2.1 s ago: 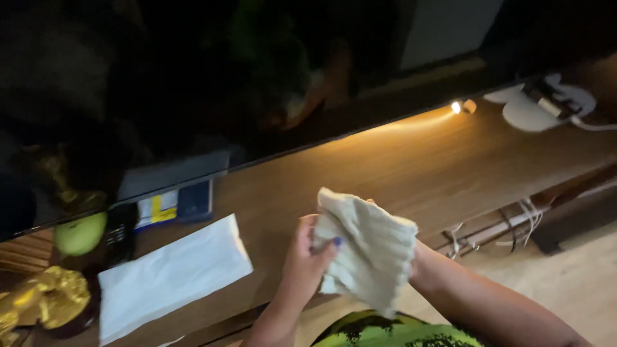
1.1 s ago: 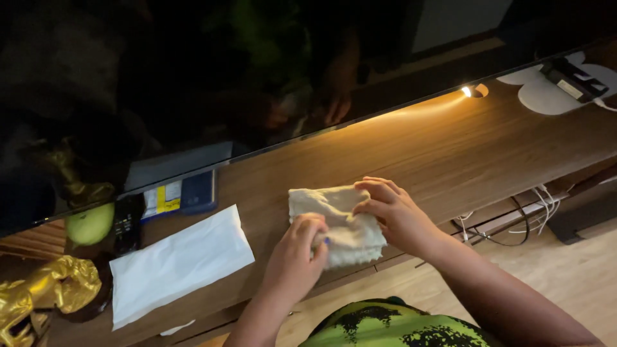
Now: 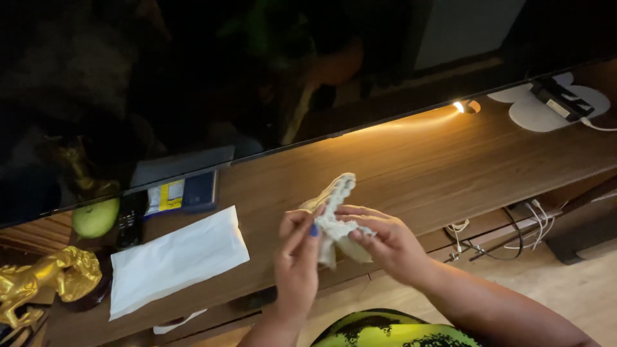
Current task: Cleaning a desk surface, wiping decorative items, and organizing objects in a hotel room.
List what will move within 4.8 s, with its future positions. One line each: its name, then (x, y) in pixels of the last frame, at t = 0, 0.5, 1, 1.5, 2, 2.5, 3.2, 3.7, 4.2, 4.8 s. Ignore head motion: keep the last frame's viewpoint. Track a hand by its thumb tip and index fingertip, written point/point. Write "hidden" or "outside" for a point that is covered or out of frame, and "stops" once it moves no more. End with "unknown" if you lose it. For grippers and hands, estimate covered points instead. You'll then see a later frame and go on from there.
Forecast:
white ribbed cleaning cloth: (335, 220) (371, 254) (338, 248) (352, 241) (329, 181) (328, 197) (311, 176) (377, 187) (388, 183) (331, 186)
left hand: (317, 232)/(326, 210) (320, 251)/(333, 240) (319, 284)/(320, 274) (344, 262)/(326, 243) (309, 216)/(308, 223) (334, 227)/(323, 197) (338, 199)/(310, 172) (400, 216)/(377, 181) (416, 215)/(377, 186) (357, 199)/(324, 177)
right hand: (351, 235)/(335, 222) (383, 247)/(355, 223) (365, 204)/(360, 207) (368, 241)/(361, 232) (387, 190)/(380, 184) (334, 228)/(328, 196) (321, 209)/(310, 176) (391, 224)/(380, 182) (394, 224)/(382, 182) (334, 205)/(318, 186)

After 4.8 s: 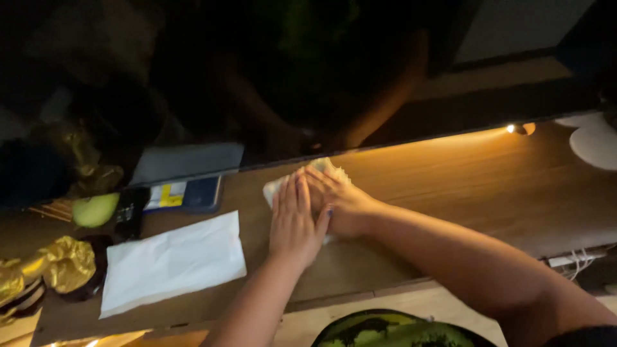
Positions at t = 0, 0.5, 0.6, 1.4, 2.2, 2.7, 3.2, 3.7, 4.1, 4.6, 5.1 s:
white ribbed cleaning cloth: (307, 188) (335, 180) (350, 190) (399, 180) (426, 159) (464, 124) (522, 131) (616, 136) (576, 135) (412, 196) (344, 217)
left hand: (333, 208)/(301, 176) (358, 206)/(332, 168) (377, 221)/(347, 181) (416, 226)/(393, 178) (449, 196)/(426, 154) (488, 136)/(462, 116) (547, 156)/(527, 117) outside (613, 172)/(581, 124) (433, 232)/(402, 188) (366, 256)/(338, 212)
right hand: (307, 209)/(293, 184) (345, 214)/(328, 178) (358, 224)/(344, 202) (405, 225)/(395, 179) (427, 202)/(419, 165) (463, 145)/(458, 127) (510, 168)/(506, 124) (601, 175)/(602, 128) (554, 183)/(562, 132) (412, 239)/(402, 189) (348, 260)/(335, 213)

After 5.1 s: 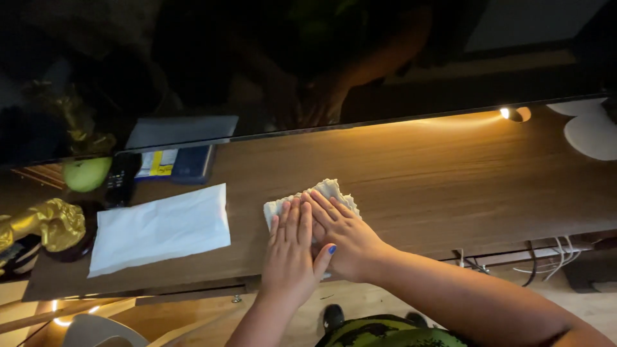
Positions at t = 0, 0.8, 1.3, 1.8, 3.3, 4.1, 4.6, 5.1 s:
white ribbed cleaning cloth: (310, 210) (504, 217) (509, 188) (538, 172) outside (507, 216) (446, 243) (452, 277)
left hand: (332, 246)/(305, 205) (551, 267)/(507, 208) (551, 231)/(507, 180) (578, 211)/(546, 159) outside (535, 272)/(510, 208) (472, 296)/(442, 237) (488, 329)/(448, 272)
right hand: (313, 250)/(301, 206) (510, 260)/(500, 215) (508, 236)/(500, 185) (518, 225)/(529, 161) outside (482, 257)/(497, 208) (442, 275)/(437, 236) (455, 309)/(443, 277)

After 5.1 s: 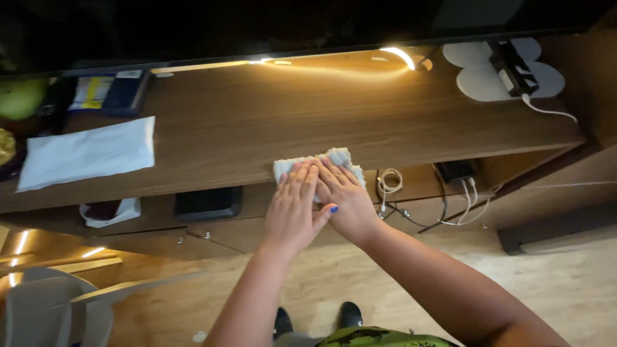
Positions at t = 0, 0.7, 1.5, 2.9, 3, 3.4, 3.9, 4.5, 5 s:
white ribbed cleaning cloth: (318, 172) (300, 223) (321, 173) (336, 163) (339, 156) (326, 153) hidden hidden hidden
left hand: (337, 207)/(314, 167) (278, 220)/(274, 213) (318, 195)/(319, 178) (335, 178)/(335, 161) (338, 171)/(339, 154) (324, 167)/(325, 151) (350, 177)/(345, 185) (368, 160)/(365, 168) (375, 154)/(373, 162)
right hand: (321, 198)/(311, 171) (343, 205)/(319, 206) (322, 180)/(320, 167) (332, 172)/(337, 157) (335, 164)/(339, 151) (321, 162)/(327, 149) (348, 171)/(354, 180) (364, 159)/(370, 163) (368, 150)/(375, 150)

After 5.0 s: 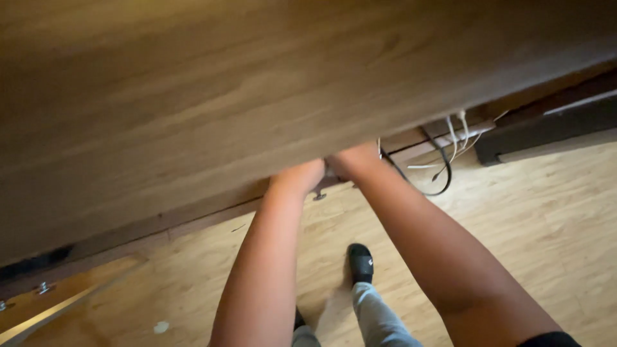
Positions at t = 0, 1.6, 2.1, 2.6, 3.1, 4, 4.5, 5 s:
white ribbed cleaning cloth: hidden (145, 282) outside outside outside outside outside outside
black set-top box: (34, 262) outside outside outside outside outside outside outside
left hand: (321, 133)/(320, 145) outside outside outside outside (65, 337)/(34, 311) outside outside
right hand: (309, 126)/(321, 119) (150, 265)/(153, 269) (43, 346)/(59, 327) outside outside outside outside outside/(3, 331)

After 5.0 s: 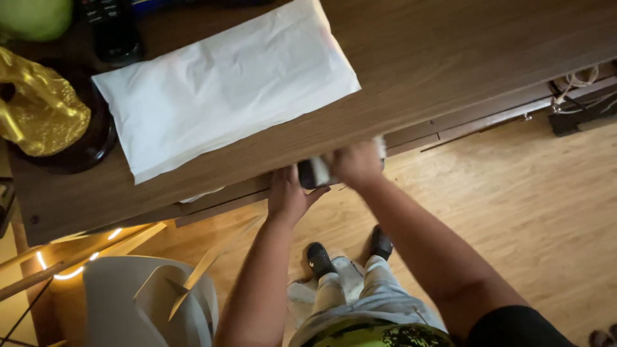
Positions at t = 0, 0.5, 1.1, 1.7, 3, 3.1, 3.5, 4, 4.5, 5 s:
white ribbed cleaning cloth: (345, 162) (350, 166) (340, 174) (347, 173) (353, 155) (342, 157) (347, 159) (347, 149) (242, 198) (228, 206)
black set-top box: (335, 170) (329, 174) (331, 176) (330, 173) (336, 161) (346, 154) (334, 161) (331, 152) (319, 166) (319, 166)
left hand: (327, 191)/(298, 159) (322, 198)/(290, 164) (309, 195)/(291, 168) (324, 194)/(290, 163) (327, 176)/(302, 161) (324, 174)/(304, 165) (330, 169)/(300, 159) (329, 163)/(299, 154) (190, 209)/(161, 209) (185, 205)/(151, 204)
right hand: (317, 163)/(325, 152) (320, 157)/(334, 162) (314, 180)/(320, 157) (342, 159)/(353, 153) (312, 138)/(324, 145) (294, 136)/(306, 143) (340, 144)/(352, 151) (333, 128)/(346, 138) (228, 168)/(239, 180) (220, 184)/(227, 179)

